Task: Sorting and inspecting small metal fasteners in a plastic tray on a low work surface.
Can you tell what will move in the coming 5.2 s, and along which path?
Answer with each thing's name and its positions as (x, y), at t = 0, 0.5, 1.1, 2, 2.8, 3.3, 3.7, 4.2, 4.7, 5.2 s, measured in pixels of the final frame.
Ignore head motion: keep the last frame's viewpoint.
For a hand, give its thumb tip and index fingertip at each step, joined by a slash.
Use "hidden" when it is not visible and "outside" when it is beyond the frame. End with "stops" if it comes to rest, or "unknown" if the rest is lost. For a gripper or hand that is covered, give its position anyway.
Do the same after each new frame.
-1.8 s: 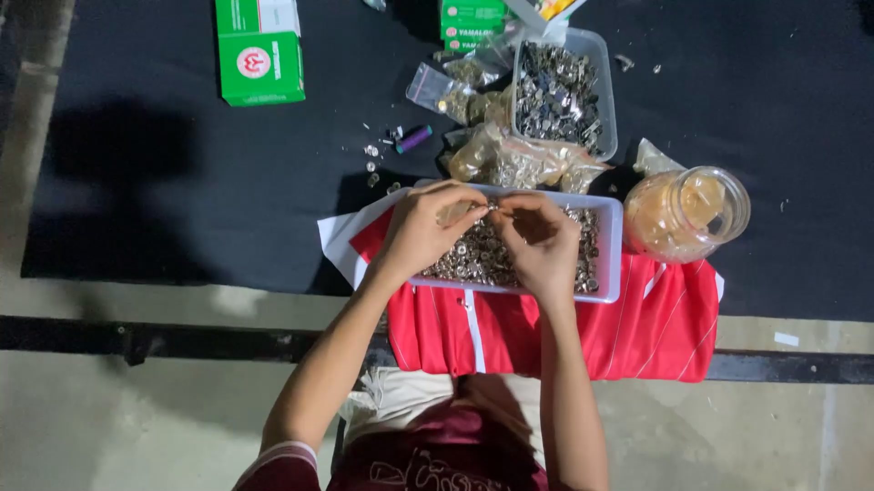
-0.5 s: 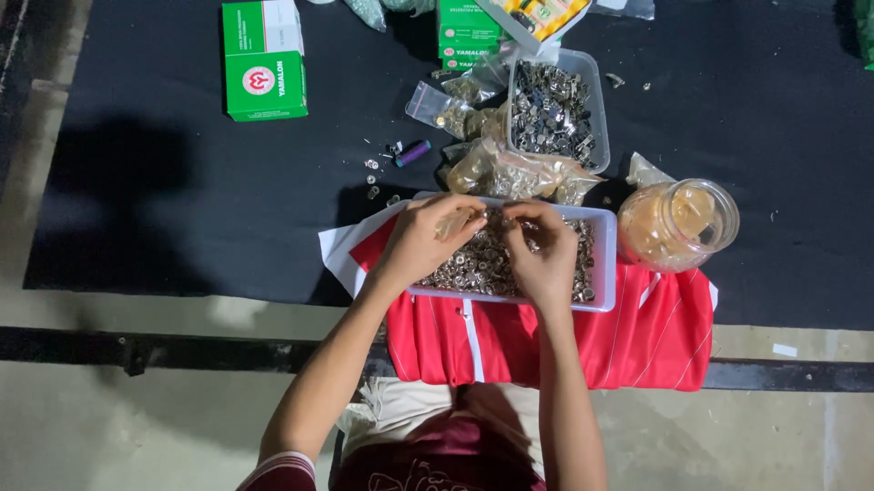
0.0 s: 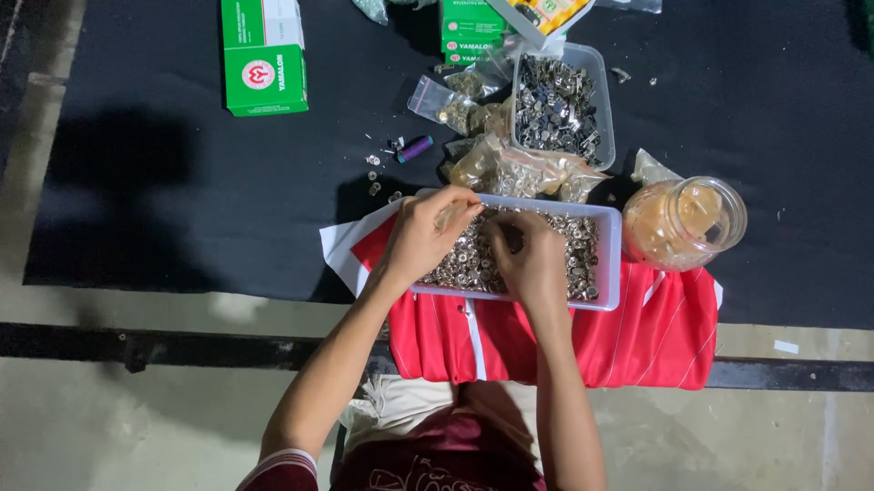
small clear plastic bag of fasteners: (448, 217) (450, 225) (451, 221) (460, 229) (462, 225) (452, 204) (459, 221) (458, 216) (473, 206) (478, 205)
left hand: (477, 206)/(481, 201) (489, 227)/(493, 218) (484, 221)/(490, 212) (479, 241)/(484, 219) (477, 244)/(482, 208) (471, 206)/(474, 197) (498, 217)/(488, 212) (486, 220)/(478, 215) (499, 211)/(479, 204) (506, 215)/(486, 208)
right hand: (491, 230)/(488, 222) (497, 223)/(498, 217) (496, 225)/(499, 212) (478, 235)/(478, 226) (468, 241)/(471, 238) (482, 242)/(486, 228) (563, 253)/(526, 273) (535, 388)/(512, 382) (499, 266)/(509, 233) (500, 239)/(489, 232)

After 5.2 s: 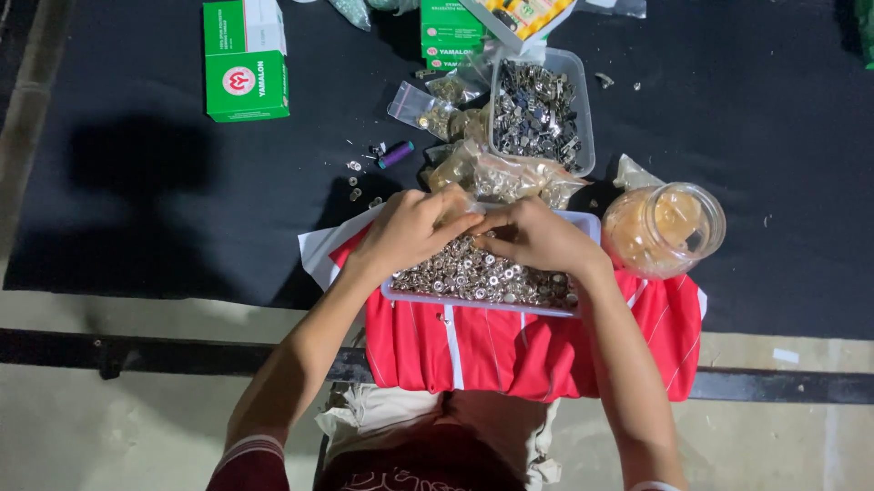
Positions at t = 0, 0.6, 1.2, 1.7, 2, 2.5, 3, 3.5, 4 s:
small clear plastic bag of fasteners: (452, 210) (444, 218) (444, 226) (445, 234) (443, 234) (443, 223) (446, 223) stops
left hand: (479, 220)/(461, 214) (473, 247)/(448, 208) (459, 246)/(451, 208) (463, 256)/(438, 246) (456, 243)/(446, 238) (461, 231)/(463, 219) (471, 241)/(464, 206) (469, 247)/(458, 208) (472, 246)/(459, 212)
right hand: (475, 244)/(465, 238) (467, 264)/(457, 247) (475, 257)/(458, 239) (477, 257)/(463, 240) (475, 247)/(462, 236) (484, 241)/(471, 227) (523, 260)/(515, 257) (502, 266)/(491, 256) (497, 233)/(481, 213)

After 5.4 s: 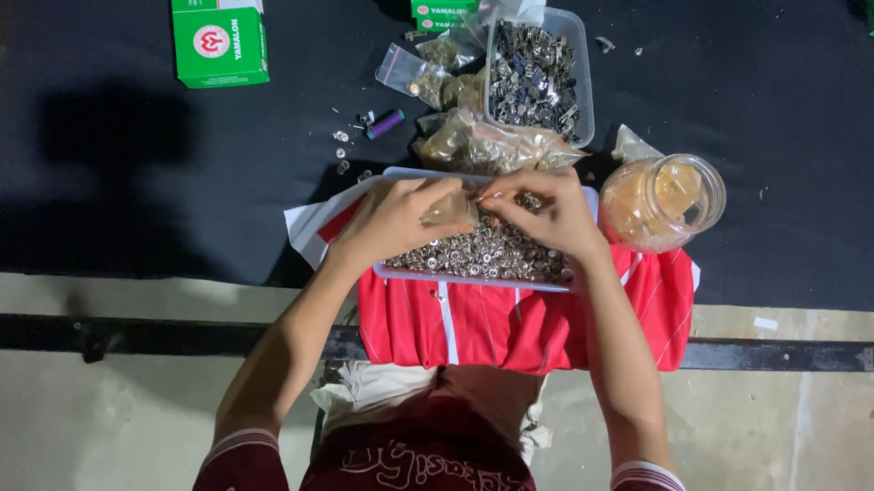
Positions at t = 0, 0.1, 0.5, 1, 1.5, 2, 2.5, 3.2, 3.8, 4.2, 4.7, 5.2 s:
small clear plastic bag of fasteners: (449, 210) (448, 208) (442, 201) (442, 195) (433, 173) (439, 181) (442, 192) (444, 195) (445, 196) (444, 195) (448, 206) (446, 199)
left hand: (468, 232)/(464, 191) (471, 231)/(466, 190) (467, 222)/(462, 186) (469, 218)/(467, 173) (451, 186)/(449, 164) (463, 199)/(446, 176) (465, 206)/(461, 174) (466, 212)/(462, 179) (470, 217)/(456, 179) (468, 214)/(467, 176) (472, 230)/(474, 184) (465, 220)/(463, 180)
right hand: (481, 204)/(480, 195) (474, 208)/(470, 204) (478, 213)/(479, 193) (476, 202)/(467, 192) (474, 236)/(450, 225) (461, 244)/(448, 235) (472, 233)/(458, 224) (475, 233)/(466, 225) (465, 231)/(459, 228) (486, 201)/(486, 185) (478, 211)/(475, 204) (479, 205)/(473, 183)

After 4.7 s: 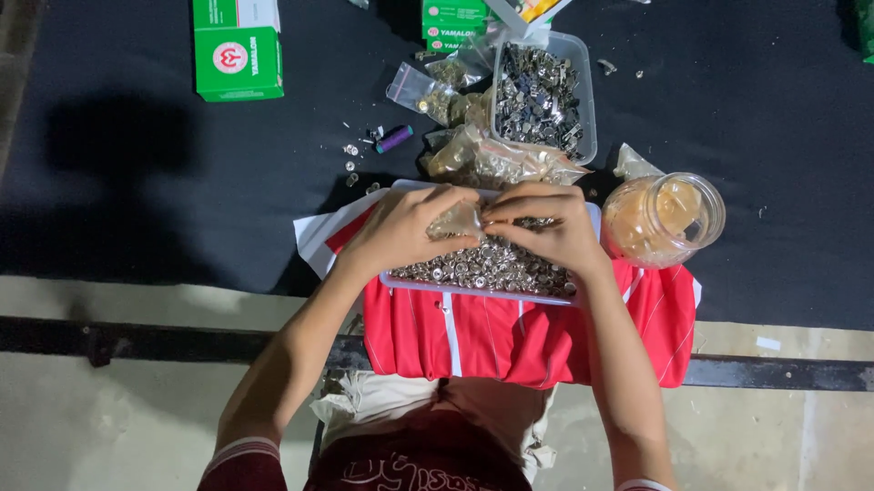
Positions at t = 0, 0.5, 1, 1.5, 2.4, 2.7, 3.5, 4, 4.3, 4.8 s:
small clear plastic bag of fasteners: (455, 220) (452, 213) (426, 187) (420, 193) (446, 229) (445, 232) (440, 236) stops
small silver metal fastener: hidden hidden hidden hidden (478, 244) (477, 247) (480, 239) (485, 234) stops
left hand: (478, 243)/(480, 199) (470, 233)/(469, 195) (451, 204)/(445, 155) (449, 194)/(443, 194) (474, 255)/(475, 224) (471, 242)/(469, 231) (470, 242)/(475, 240) (469, 240)/(476, 234) stops
right hand: (484, 225)/(481, 218) (484, 219)/(479, 198) (478, 240)/(475, 236) (481, 268)/(462, 266) (480, 253)/(471, 240) (478, 256)/(471, 236) (482, 253)/(475, 230) (483, 250)/(476, 225) (482, 245)/(481, 218) (480, 244)/(485, 221)

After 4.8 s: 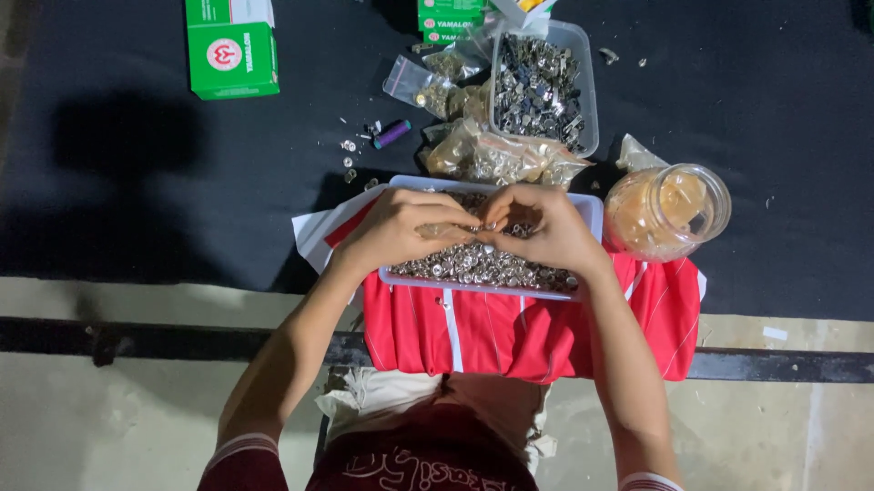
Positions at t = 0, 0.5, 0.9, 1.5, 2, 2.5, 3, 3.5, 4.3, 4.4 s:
small clear plastic bag of fasteners: (437, 229) (435, 221) (432, 221) (431, 212) (425, 218) (439, 216) (439, 217) (441, 218) (433, 206) (434, 223)
small silver metal fastener: (488, 226) (477, 219) (477, 217) (469, 212) (476, 212) (483, 191) hidden hidden hidden hidden
left hand: (472, 235)/(481, 229) (468, 230)/(472, 220) (466, 222)/(472, 222) (463, 217)/(470, 210) (469, 215)/(474, 216) (474, 230)/(478, 190) (471, 233)/(470, 205) (474, 236)/(469, 197) (468, 234)/(459, 184) (467, 233)/(467, 208)
right hand: (480, 240)/(484, 217) (473, 240)/(474, 208) (478, 227)/(476, 215) (474, 219)/(471, 211) (478, 224)/(476, 209) (485, 203)/(488, 191) (472, 215)/(469, 215) (478, 225)/(464, 215) (478, 219)/(477, 215) (478, 218)/(483, 212)

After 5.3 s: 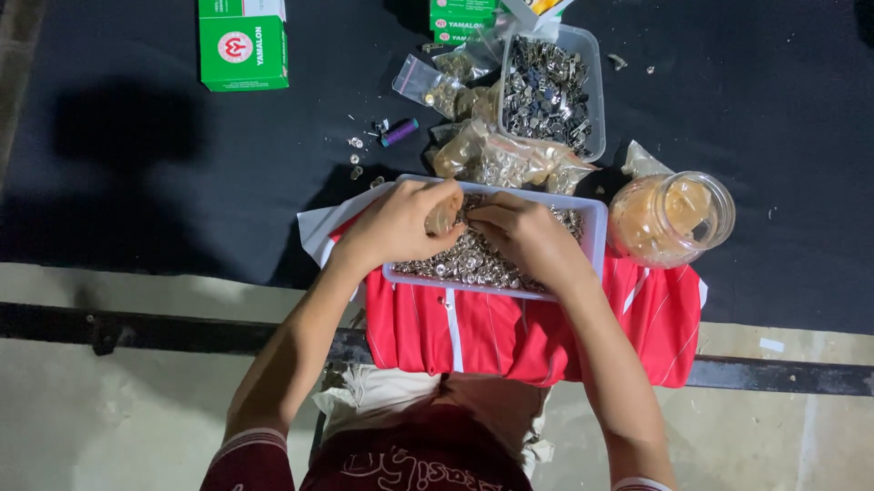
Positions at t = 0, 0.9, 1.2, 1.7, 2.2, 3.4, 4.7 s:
small clear plastic bag of fasteners: (442, 215) (443, 221) (443, 224) (440, 220) (441, 217) (440, 193) (406, 187)
left hand: (456, 231)/(457, 209) (466, 225)/(469, 206) (474, 235)/(475, 217) (478, 233)/(480, 216) (471, 226)/(477, 212) (473, 213)/(476, 176) (424, 183)/(434, 174)
right hand: (480, 229)/(470, 220) (465, 276)/(461, 261) (478, 242)/(470, 235) (478, 238)/(475, 222) (480, 236)/(481, 224) (480, 226)/(478, 218) (441, 240)/(434, 234)

